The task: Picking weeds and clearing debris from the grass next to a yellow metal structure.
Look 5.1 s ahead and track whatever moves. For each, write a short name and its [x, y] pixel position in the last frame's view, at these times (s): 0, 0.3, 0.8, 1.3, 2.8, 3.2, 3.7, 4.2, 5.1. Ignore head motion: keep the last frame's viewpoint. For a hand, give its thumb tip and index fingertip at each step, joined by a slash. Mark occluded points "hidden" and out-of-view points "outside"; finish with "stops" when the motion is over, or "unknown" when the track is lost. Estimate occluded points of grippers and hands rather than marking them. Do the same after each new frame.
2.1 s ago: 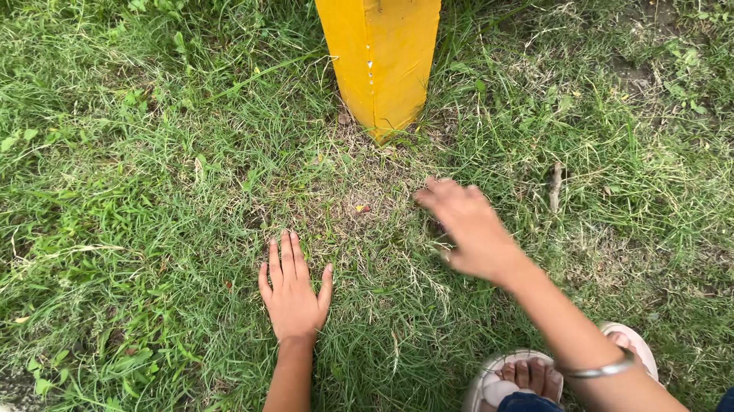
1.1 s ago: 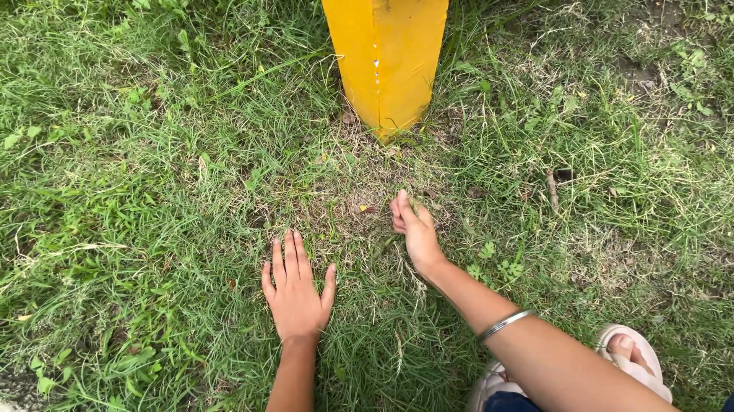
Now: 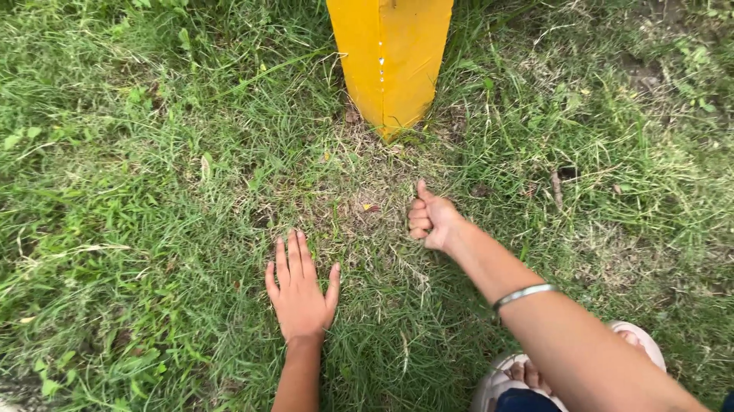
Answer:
bundle of pulled grass and weeds: [415, 208] [412, 208] [412, 217] [412, 213] [563, 191] [563, 179] [563, 179] [563, 179] [570, 170]
left hand: [335, 264]/[297, 232] [335, 265]/[297, 233] [335, 263]/[297, 231] [335, 263]/[297, 231] [336, 264]/[299, 232] [338, 265]/[299, 233] [338, 263]/[301, 231] [396, 216]/[359, 187] [527, 191]/[560, 145]
right hand: [420, 180]/[428, 206] [379, 219]/[396, 208] [419, 201]/[406, 220] [409, 200]/[416, 214] [532, 179]/[567, 143] [472, 202]/[459, 182] [530, 196]/[571, 134] [533, 202]/[564, 145] [555, 214]/[585, 158]

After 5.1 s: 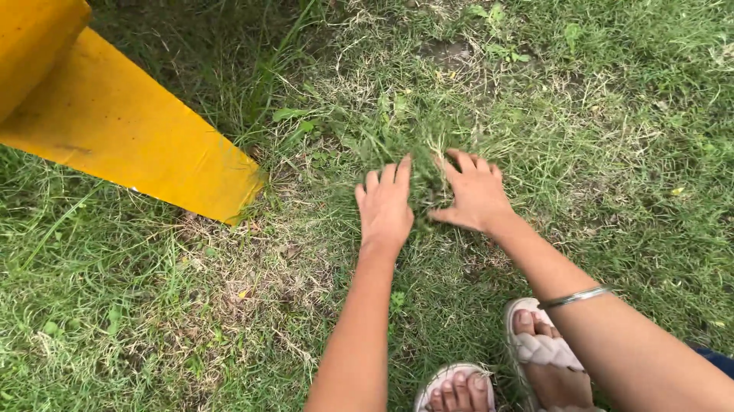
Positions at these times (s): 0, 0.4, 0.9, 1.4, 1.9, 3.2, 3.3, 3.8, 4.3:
bundle of pulled grass and weeds: [434, 166] [422, 148] [420, 182] [423, 178] [398, 157] [418, 191] [429, 198] [418, 150] [416, 174]
left hand: [399, 208]/[404, 155] [442, 173]/[396, 144] [409, 180]/[392, 186] [417, 162]/[376, 167] [434, 157]/[393, 159] [415, 174]/[392, 198] [410, 172]/[395, 196] [419, 182]/[365, 161] [402, 210]/[406, 166]
right hand: [433, 220]/[435, 155] [428, 187]/[429, 171] [412, 226]/[426, 145] [428, 202]/[426, 179] [423, 230]/[421, 167] [422, 212]/[427, 147] [426, 205]/[428, 153] [458, 194]/[456, 144] [420, 209]/[416, 174]

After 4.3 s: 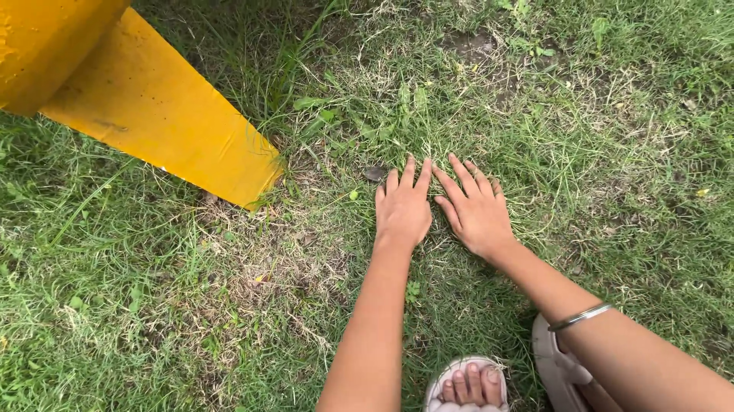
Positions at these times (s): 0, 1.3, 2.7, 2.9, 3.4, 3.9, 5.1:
bundle of pulled grass and weeds: [436, 166] [437, 219] stops
small tuft of grass: hidden hidden [357, 251] [356, 248] [375, 256] [381, 240] [360, 255]
left hand: [420, 201]/[427, 157] [321, 275]/[309, 266] [377, 300]/[324, 249] [375, 281]/[362, 261] [326, 265]/[299, 244] [345, 263]/[306, 232] [354, 272]/[313, 234]
right hand: [438, 202]/[436, 166] [325, 286]/[316, 262] [344, 229]/[358, 251] [349, 225]/[357, 238] [361, 257]/[365, 245] [377, 216]/[374, 233] [341, 244]/[351, 240]

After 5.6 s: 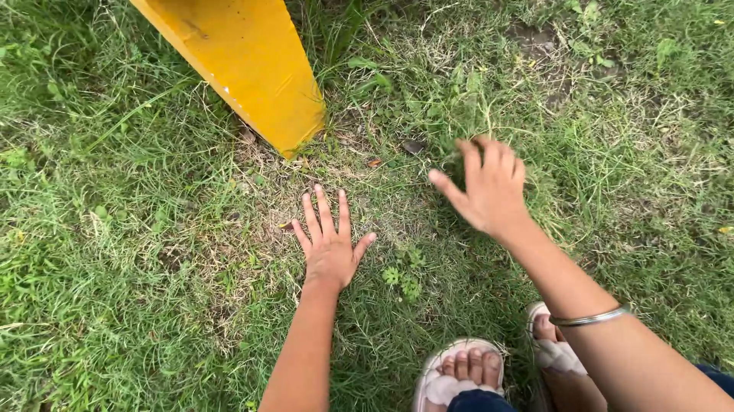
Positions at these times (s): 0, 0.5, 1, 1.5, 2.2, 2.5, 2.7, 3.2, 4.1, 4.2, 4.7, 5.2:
small tuft of grass: [468, 147] [480, 133] hidden hidden hidden hidden hidden hidden hidden hidden hidden hidden
small tuft of grass: hidden hidden hidden hidden [384, 231] [389, 226] [394, 226] [388, 227] [399, 218] [398, 217] [387, 222] [486, 136]
left hand: [375, 232]/[341, 191] [376, 232]/[341, 191] [376, 233]/[343, 191] [374, 231]/[341, 189] [363, 227]/[347, 189] stops
right hand: [436, 173]/[467, 142] [455, 174]/[464, 142] [416, 202]/[429, 163] [380, 248]/[365, 204] [381, 221]/[384, 242] [373, 207]/[393, 233] [379, 205]/[406, 228] [371, 238]/[382, 224] [392, 205]/[396, 226] [392, 208]/[396, 227] [380, 212]/[391, 234] [481, 132]/[490, 154]

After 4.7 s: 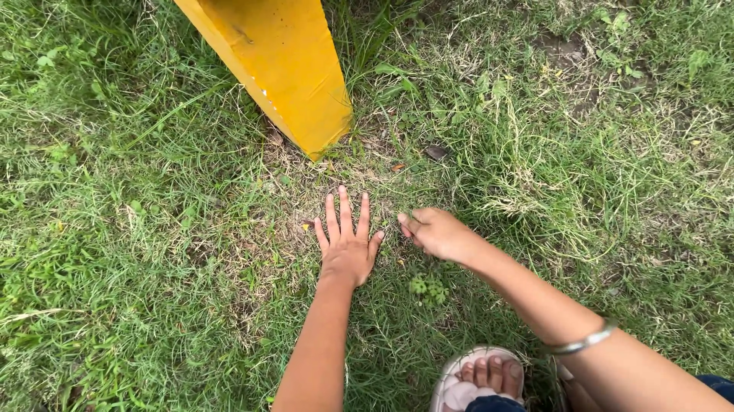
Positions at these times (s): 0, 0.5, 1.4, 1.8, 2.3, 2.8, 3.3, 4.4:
small tuft of grass: [406, 227] [512, 144] hidden hidden hidden hidden hidden hidden
pinch of grass and dry debris: hidden hidden hidden hidden [361, 195] [349, 199] [362, 183] [510, 148]
right hand: [399, 217]/[410, 240] [507, 140]/[515, 163] [496, 160]/[498, 149] [357, 230]/[367, 175] [355, 206]/[356, 162] [348, 195]/[348, 195] [361, 174]/[367, 197] [525, 163]/[506, 136]

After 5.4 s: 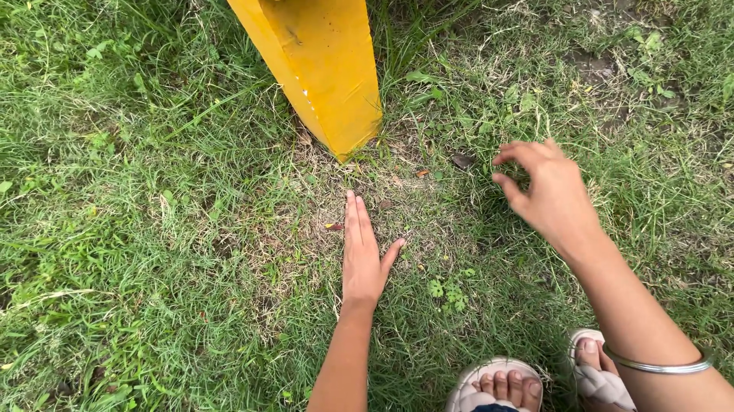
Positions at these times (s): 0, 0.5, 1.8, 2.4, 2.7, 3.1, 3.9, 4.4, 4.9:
left hand: [404, 239]/[355, 197] [388, 230]/[345, 194] [294, 255]/[251, 233] [288, 259]/[246, 236] [203, 260]/[152, 240] [176, 266]/[167, 279] [168, 283]/[145, 280] [183, 288]/[170, 287] [206, 270]/[183, 287]
right hand: [492, 175]/[500, 166] [422, 218]/[424, 210] [325, 312]/[306, 256] [292, 307]/[281, 246] [205, 298]/[191, 241] [174, 308]/[135, 243] [174, 288]/[174, 281] [185, 296]/[204, 294] [225, 278]/[226, 290]

